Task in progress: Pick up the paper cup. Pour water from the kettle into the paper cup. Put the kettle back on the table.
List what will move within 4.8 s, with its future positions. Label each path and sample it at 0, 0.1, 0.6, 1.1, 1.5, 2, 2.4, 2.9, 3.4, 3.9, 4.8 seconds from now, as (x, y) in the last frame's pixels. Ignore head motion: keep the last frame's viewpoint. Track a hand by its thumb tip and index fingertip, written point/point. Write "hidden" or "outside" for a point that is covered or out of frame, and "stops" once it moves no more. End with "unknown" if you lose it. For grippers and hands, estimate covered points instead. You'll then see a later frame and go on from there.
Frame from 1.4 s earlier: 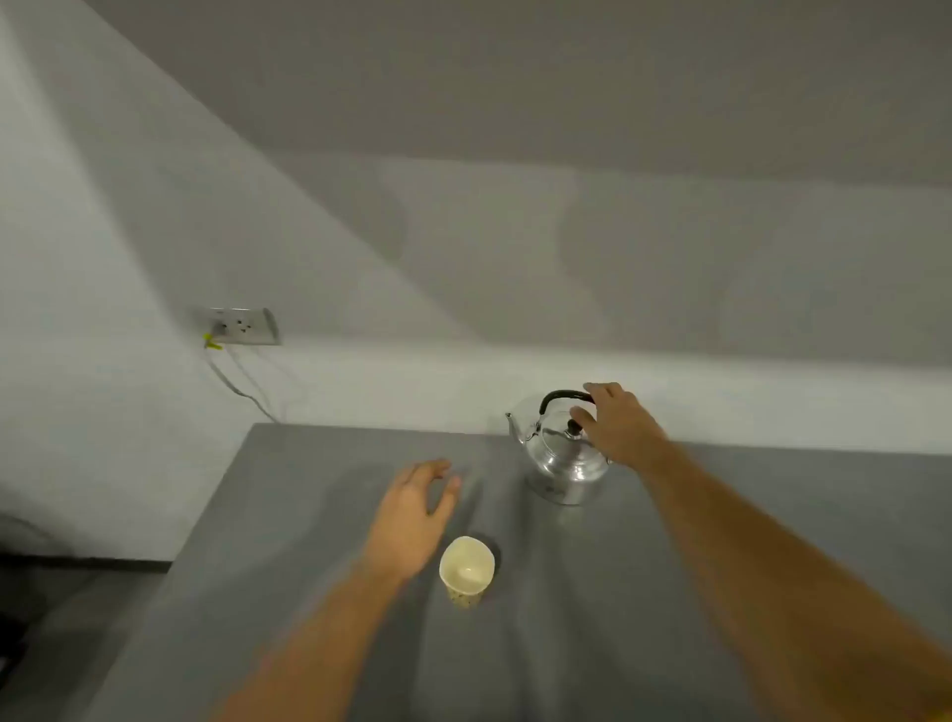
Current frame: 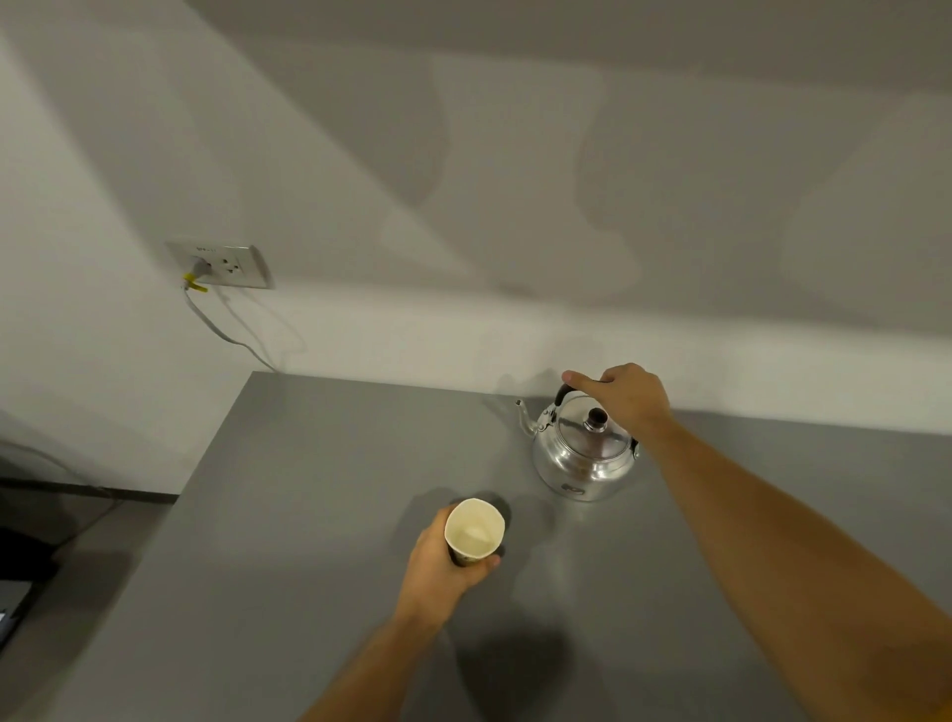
silver metal kettle with black handle: (585, 450) (586, 454) (589, 482) (584, 493) (583, 477) (588, 466) (590, 461) (590, 457) (589, 455) (590, 453) (581, 489)
right hand: (564, 370)/(609, 404) (561, 380)/(611, 410) (539, 441)/(591, 443) (514, 486)/(559, 473) (500, 488)/(550, 474) (500, 483)/(546, 470) (499, 482)/(546, 469) (498, 480)/(545, 466) (497, 480)/(544, 465) (497, 479)/(543, 462) (544, 419)/(603, 436)

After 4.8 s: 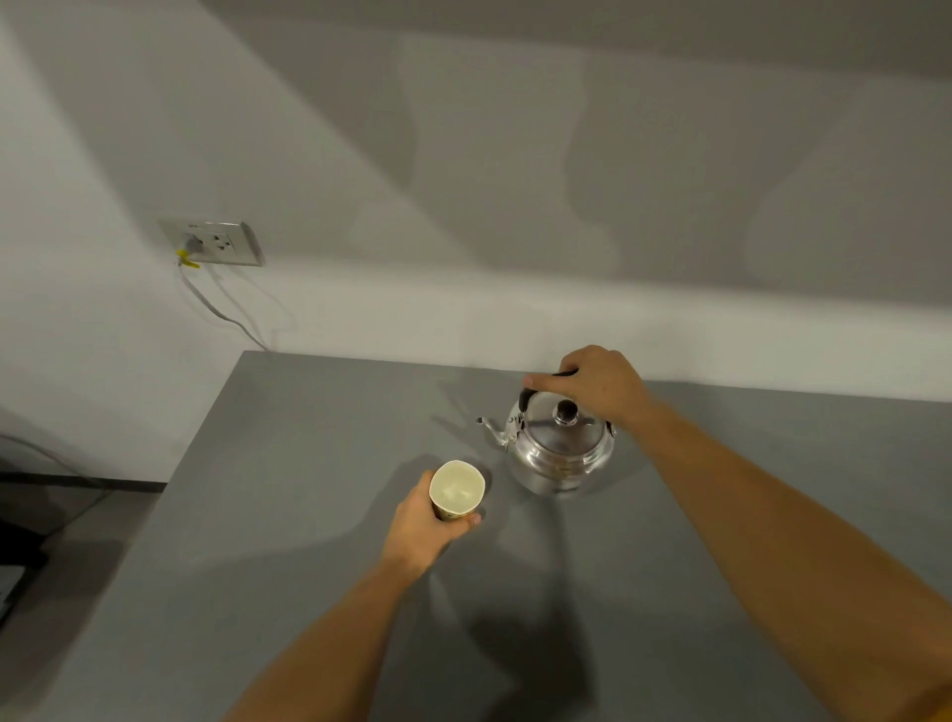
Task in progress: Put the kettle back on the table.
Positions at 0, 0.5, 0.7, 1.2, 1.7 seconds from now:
silver metal kettle with black handle: (559, 442) (573, 397) stops
right hand: (524, 377)/(579, 393) (564, 330)/(588, 358) (565, 330)/(583, 356) (568, 326)/(578, 344) (574, 333)/(585, 331)

